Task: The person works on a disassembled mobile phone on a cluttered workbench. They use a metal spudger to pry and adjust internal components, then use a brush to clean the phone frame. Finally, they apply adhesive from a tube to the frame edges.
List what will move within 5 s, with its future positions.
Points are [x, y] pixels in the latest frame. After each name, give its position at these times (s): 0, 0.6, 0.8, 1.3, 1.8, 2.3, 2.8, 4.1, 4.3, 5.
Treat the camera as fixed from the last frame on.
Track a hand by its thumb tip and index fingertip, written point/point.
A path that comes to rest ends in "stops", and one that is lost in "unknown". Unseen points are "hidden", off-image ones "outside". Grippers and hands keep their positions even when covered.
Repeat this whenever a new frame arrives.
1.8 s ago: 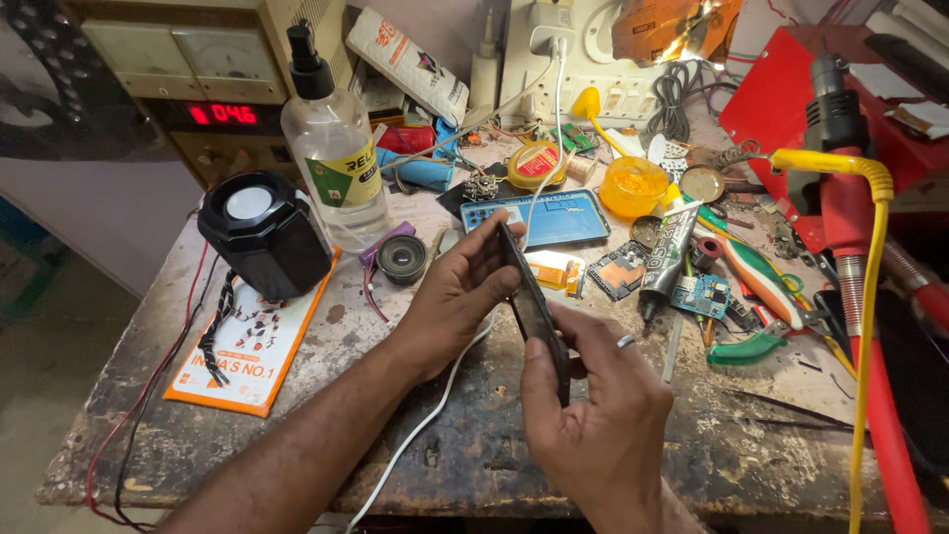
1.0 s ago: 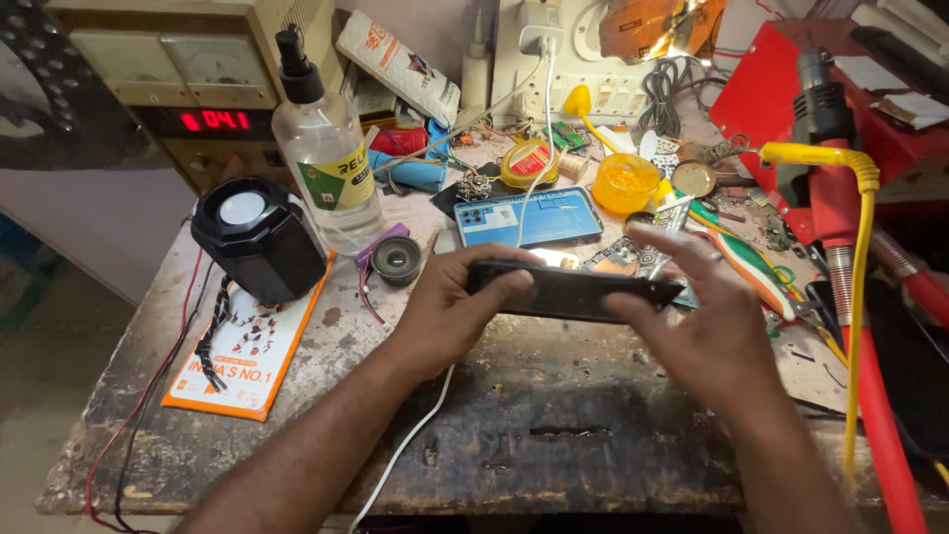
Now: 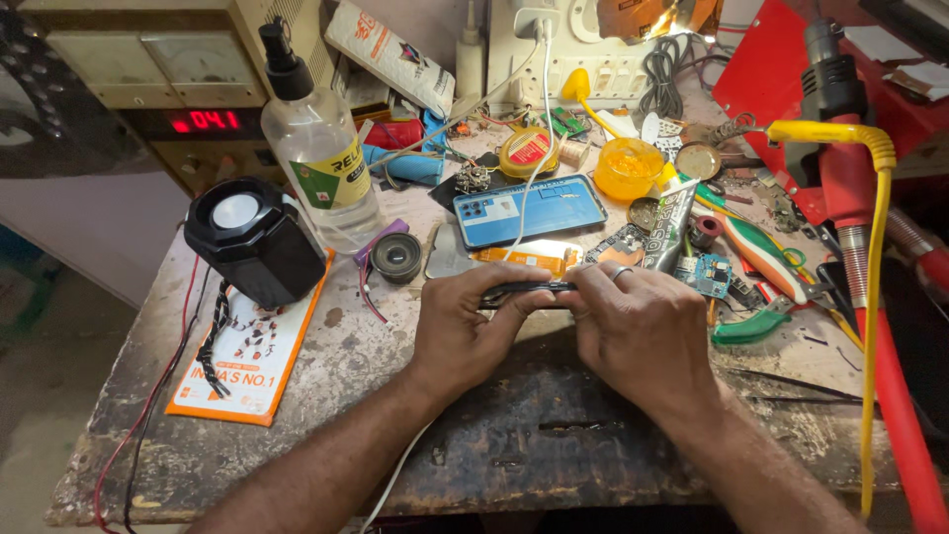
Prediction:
black phone frame: [534, 291] [592, 227] [570, 263] [563, 273] [570, 282] [529, 276] [561, 264] [600, 304] [616, 277] [596, 376]
left hand: [543, 295]/[541, 276] [532, 262]/[483, 165] [543, 279]/[545, 212] [557, 298]/[542, 212] [565, 306]/[552, 220] [520, 258]/[535, 243] [525, 277]/[519, 281] [576, 308]/[588, 270] [563, 300]/[565, 264] [566, 354]/[573, 319]
right hand: [569, 289]/[585, 292] [623, 215]/[590, 230] [594, 246]/[562, 258] [563, 279]/[544, 303] [567, 285]/[543, 307] [557, 276]/[591, 287] [578, 277]/[573, 250] [655, 285]/[643, 266] [670, 300]/[660, 275] [613, 364]/[601, 363]

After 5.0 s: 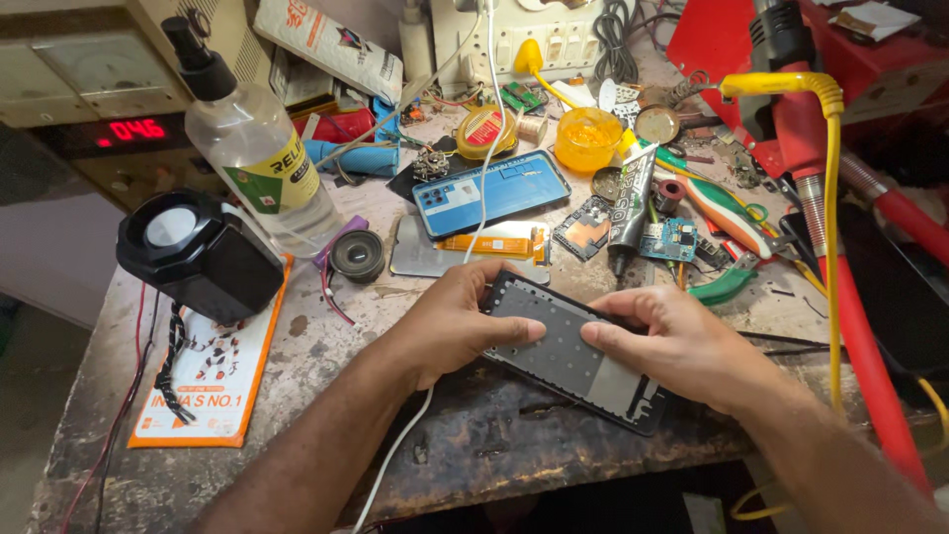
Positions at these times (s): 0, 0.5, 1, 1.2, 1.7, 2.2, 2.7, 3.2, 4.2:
black adhesive tube: [630, 208] [630, 208] [639, 209] [629, 198] [682, 198] [603, 222] [639, 210] [636, 210] [576, 248]
left hand: [540, 331]/[545, 295] [538, 327]/[541, 295] [516, 399]/[529, 283] [518, 398]/[513, 287] [476, 213]/[473, 188] [533, 267]/[529, 230] [530, 208]/[526, 242] [541, 215]/[533, 263] [491, 399]/[477, 287]
right hand: [588, 336]/[577, 336] [576, 330]/[576, 325] [628, 201]/[672, 181] [613, 204]/[668, 139] [696, 202]/[697, 171] [651, 221]/[640, 188] [676, 209]/[648, 180] [695, 193]/[673, 188] [612, 248]/[605, 227]

